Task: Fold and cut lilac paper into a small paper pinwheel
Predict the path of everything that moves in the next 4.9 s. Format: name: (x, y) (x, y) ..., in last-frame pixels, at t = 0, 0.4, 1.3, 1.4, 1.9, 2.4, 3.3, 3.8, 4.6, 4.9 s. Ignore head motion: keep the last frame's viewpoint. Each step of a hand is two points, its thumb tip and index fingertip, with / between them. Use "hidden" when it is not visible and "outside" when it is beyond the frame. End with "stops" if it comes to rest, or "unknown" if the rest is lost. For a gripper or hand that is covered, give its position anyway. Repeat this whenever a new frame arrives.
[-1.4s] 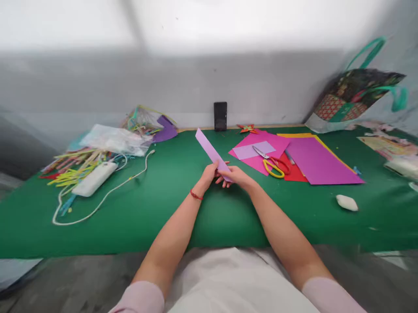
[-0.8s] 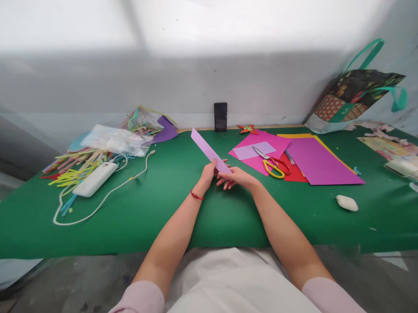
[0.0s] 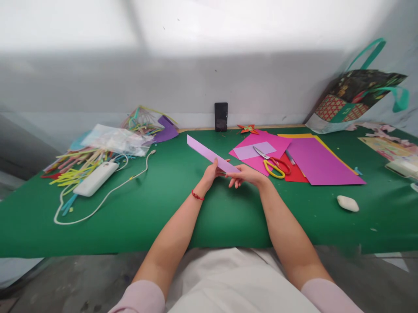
folded lilac paper strip: (214, 157) (213, 157) (222, 164) (222, 165) (228, 166) (236, 172) (239, 171) (242, 172) (244, 175) (245, 175)
left hand: (218, 157)/(229, 160) (216, 156)/(226, 159) (219, 158)/(229, 160) (220, 159)/(229, 161) (228, 164)/(229, 169) (236, 173)/(231, 179) (240, 178)/(243, 183) (242, 183)/(241, 189) (243, 186)/(241, 192) (243, 187)/(242, 193)
right hand: (225, 175)/(226, 178) (225, 173)/(225, 180) (225, 170)/(226, 178) (226, 170)/(226, 179) (226, 166)/(226, 172) (226, 164)/(235, 175) (235, 155)/(244, 164) (247, 149)/(253, 158) (268, 142)/(255, 150) (277, 142)/(258, 150)

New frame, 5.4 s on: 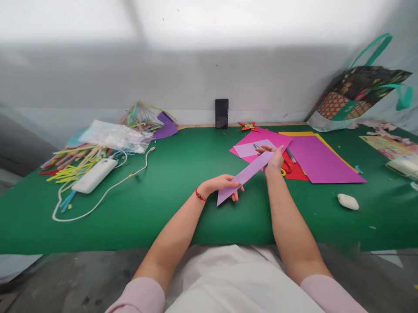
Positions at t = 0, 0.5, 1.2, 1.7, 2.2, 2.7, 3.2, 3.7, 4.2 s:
folded lilac paper strip: (246, 173) (248, 173) (238, 169) (235, 164) (244, 157) (250, 155) stops
left hand: (245, 185)/(242, 191) (245, 186)/(242, 192) (242, 177)/(242, 182) (241, 172)/(241, 176) (243, 172)/(240, 181) (243, 171)/(241, 180) (244, 174)/(241, 184) (243, 174)/(238, 184) (243, 174)/(242, 182)
right hand: (285, 141)/(263, 147) (289, 142)/(265, 149) (248, 145)/(237, 154) (231, 154)/(226, 164) (242, 148)/(235, 157) (249, 146)/(241, 153) stops

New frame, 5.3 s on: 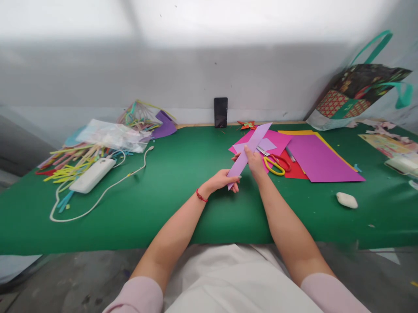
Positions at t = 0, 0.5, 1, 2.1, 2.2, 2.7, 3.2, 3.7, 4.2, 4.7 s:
folded lilac paper strip: (247, 153) (252, 151) (256, 150) (261, 151) (259, 151) (241, 158) (238, 159) (232, 157) (233, 157) (221, 159)
left hand: (244, 178)/(238, 182) (243, 176)/(238, 184) (242, 173)/(239, 182) (237, 163)/(246, 176) (234, 161)/(244, 171) (235, 168)/(235, 171) (229, 162)/(235, 169) (231, 166)/(231, 169) (233, 171)/(230, 172) (224, 157)/(228, 162)
right hand: (244, 144)/(236, 154) (250, 142)/(243, 153) (255, 142)/(247, 152) (263, 142)/(253, 148) (260, 141)/(250, 149) (241, 146)/(236, 152) (237, 149)/(236, 152) (231, 154)/(230, 154) (236, 149)/(226, 154) (230, 156)/(227, 147)

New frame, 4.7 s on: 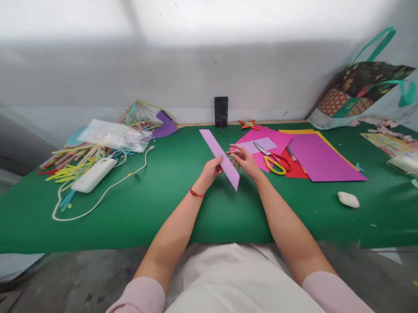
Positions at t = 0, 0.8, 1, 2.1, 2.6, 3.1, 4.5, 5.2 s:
left hand: (224, 156)/(229, 161) (220, 158)/(222, 155) (221, 159)/(222, 157) (216, 155)/(218, 152) (225, 156)/(228, 163) (217, 151)/(227, 163) (221, 155)/(220, 155) (220, 156)/(220, 155)
right hand: (230, 155)/(227, 146) (228, 168)/(225, 166) (228, 169)/(224, 164) (226, 167)/(224, 150) (239, 146)/(237, 151) (228, 155)/(230, 157) (226, 156)/(223, 153) (225, 158)/(222, 154)

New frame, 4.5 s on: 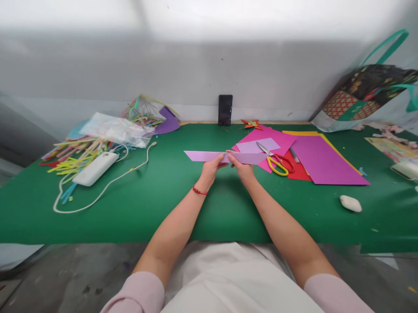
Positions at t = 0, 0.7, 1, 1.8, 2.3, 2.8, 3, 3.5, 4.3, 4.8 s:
folded lilac paper strip: (226, 157) (225, 158) (224, 159) (222, 159) (225, 159) (224, 159) (223, 159) (241, 152) (235, 168) (234, 169)
left hand: (223, 154)/(222, 154) (222, 155)/(222, 154) (221, 156)/(220, 156) (221, 155)/(219, 155) (225, 155)/(225, 158) (225, 155)/(222, 163) (223, 155)/(224, 163) (228, 154)/(226, 167) (235, 166)/(230, 174) (238, 164)/(235, 174)
right hand: (229, 155)/(226, 152) (227, 156)/(225, 153) (226, 157)/(224, 155) (226, 159)/(222, 156) (228, 156)/(227, 156) (225, 157)/(227, 158) (225, 157)/(227, 158) (240, 150)/(248, 159) (233, 163)/(245, 168) (234, 161)/(226, 160)

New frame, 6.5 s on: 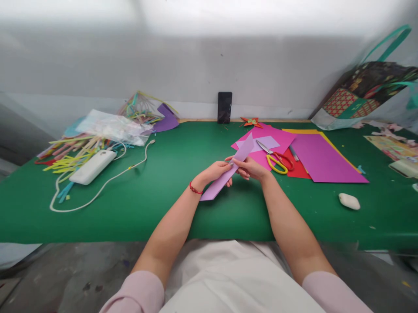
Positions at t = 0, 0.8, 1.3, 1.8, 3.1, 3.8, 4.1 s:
left hand: (237, 164)/(235, 174) (236, 168)/(238, 172) (234, 166)/(237, 171) (233, 164)/(238, 168) (231, 163)/(234, 157) stops
right hand: (232, 162)/(224, 162) (234, 163)/(226, 163) (235, 162)/(227, 159) (235, 160)/(229, 158) (236, 159)/(235, 154) stops

